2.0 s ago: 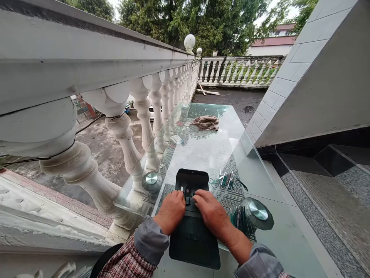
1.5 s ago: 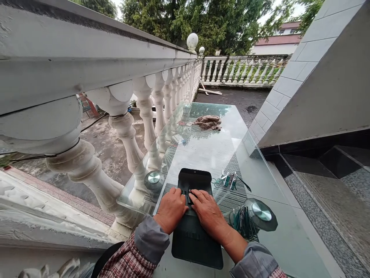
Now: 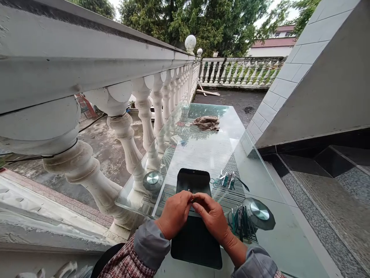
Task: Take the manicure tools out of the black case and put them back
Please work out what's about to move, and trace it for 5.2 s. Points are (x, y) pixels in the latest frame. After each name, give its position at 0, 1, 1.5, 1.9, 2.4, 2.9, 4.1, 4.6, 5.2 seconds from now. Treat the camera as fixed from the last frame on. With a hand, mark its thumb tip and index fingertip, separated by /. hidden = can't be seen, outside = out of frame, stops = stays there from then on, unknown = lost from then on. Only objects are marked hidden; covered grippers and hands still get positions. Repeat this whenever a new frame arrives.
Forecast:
black manicure case: (195, 219) (197, 211) (199, 207) (198, 199) stops
slim green manicure tool: hidden hidden hidden hidden (242, 219) (188, 197) (179, 206) (182, 209) (181, 212)
left hand: (189, 201)/(192, 202) (202, 235)/(205, 224) (207, 270)/(219, 227) (205, 246)/(217, 230) (189, 201)/(194, 199) (182, 226)/(182, 202) (178, 229)/(174, 213) stops
right hand: (196, 202)/(194, 199) (255, 185)/(256, 176) (258, 219)/(258, 225) (245, 210)/(256, 226) (239, 208)/(244, 220) (195, 194)/(197, 186) (182, 202)/(179, 201) (183, 198)/(181, 197) (184, 197)/(183, 202)

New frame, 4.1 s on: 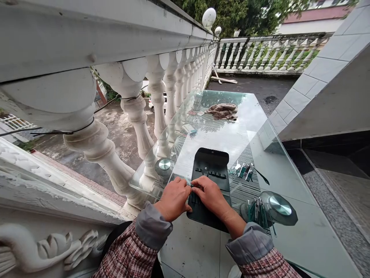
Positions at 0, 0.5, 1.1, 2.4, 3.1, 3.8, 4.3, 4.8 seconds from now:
slim green manicure tool: hidden hidden hidden hidden hidden (260, 214) (277, 195) (240, 189)
left hand: (190, 212)/(187, 197) (190, 212)/(187, 197) (189, 213)/(188, 196) (195, 220)/(198, 196) (196, 204)/(198, 186) (192, 195)/(194, 184) (192, 196)/(195, 185) (203, 210)/(203, 190)
right hand: (195, 188)/(191, 187) (196, 184)/(194, 183) (196, 183)/(195, 188) (271, 196)/(266, 188) (252, 212)/(256, 218) (263, 213)/(265, 221) (274, 197)/(277, 183) (239, 187)/(240, 177)

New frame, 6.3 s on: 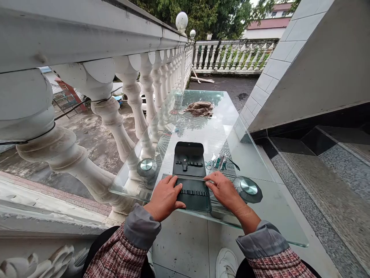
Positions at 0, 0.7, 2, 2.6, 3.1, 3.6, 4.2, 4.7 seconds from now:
green manicure tool with flat steel tip: hidden hidden hidden (239, 187) (236, 190) (234, 187) (222, 180) (187, 179)
left hand: (184, 209)/(182, 185) (183, 207)/(182, 185) (184, 205)/(182, 185) (184, 205)/(182, 184) (182, 209)/(181, 185) (178, 211)/(176, 186) (179, 199)/(180, 182) (185, 186)/(183, 192)
right hand: (208, 181)/(204, 180) (243, 194)/(243, 198) (242, 190)/(240, 189) (242, 189)/(237, 184) (237, 192)/(241, 197) (237, 191)/(242, 197) (223, 180)/(221, 173) (187, 176)/(189, 168)

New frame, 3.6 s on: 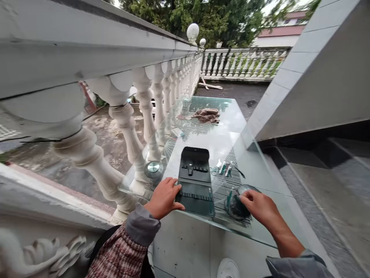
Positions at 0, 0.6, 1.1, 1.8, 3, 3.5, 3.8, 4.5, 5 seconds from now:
green manicure tool with flat steel tip: (239, 194) (227, 186) (193, 182) (192, 180) (185, 183) (183, 189) (182, 188) (192, 176) (196, 183)
left hand: (183, 213)/(182, 189) (185, 201)/(186, 185) (191, 188)/(189, 194) (182, 184)/(183, 187) (179, 196)/(180, 192) (179, 196)/(180, 193) (179, 196)/(180, 193) (186, 197)/(185, 183) (184, 196)/(187, 184)
right hand: (242, 198)/(246, 204) (228, 186)/(226, 179) (193, 180)/(196, 172) (193, 168)/(195, 174) (187, 174)/(186, 177) (184, 179)/(184, 183) (183, 181)/(184, 187) (201, 172)/(194, 174) (201, 181)/(198, 181)

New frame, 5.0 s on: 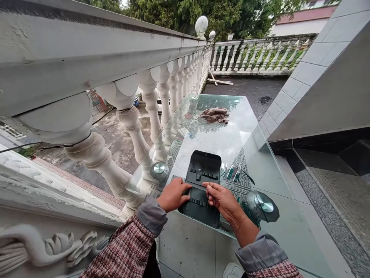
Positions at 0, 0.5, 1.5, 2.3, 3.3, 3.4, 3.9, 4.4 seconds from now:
green manicure tool with flat steel tip: (201, 187) (201, 186) (231, 207) (219, 192) (213, 190) (214, 190) (210, 194) (209, 197)
left hand: (189, 199)/(192, 187) (188, 197)/(191, 189) (193, 211)/(194, 190) stops
right hand: (206, 186)/(203, 185) (205, 185)/(203, 184) (230, 197)/(232, 191) (217, 188)/(219, 185) (214, 185)/(215, 182) (213, 185)/(214, 182) (212, 187)/(209, 185) (211, 193)/(206, 194)

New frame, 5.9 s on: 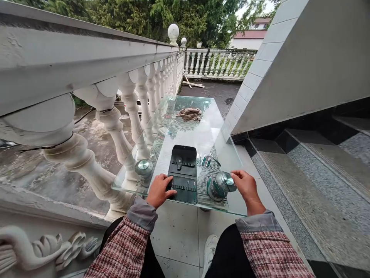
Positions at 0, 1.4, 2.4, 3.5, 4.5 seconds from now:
thin steel-tipped manicure tool: hidden hidden (197, 180) (193, 185) (193, 187)
right hand: (233, 173)/(232, 173) (232, 182)/(227, 181) (197, 178)/(198, 171) (194, 181)/(191, 180) (230, 176)/(228, 175)

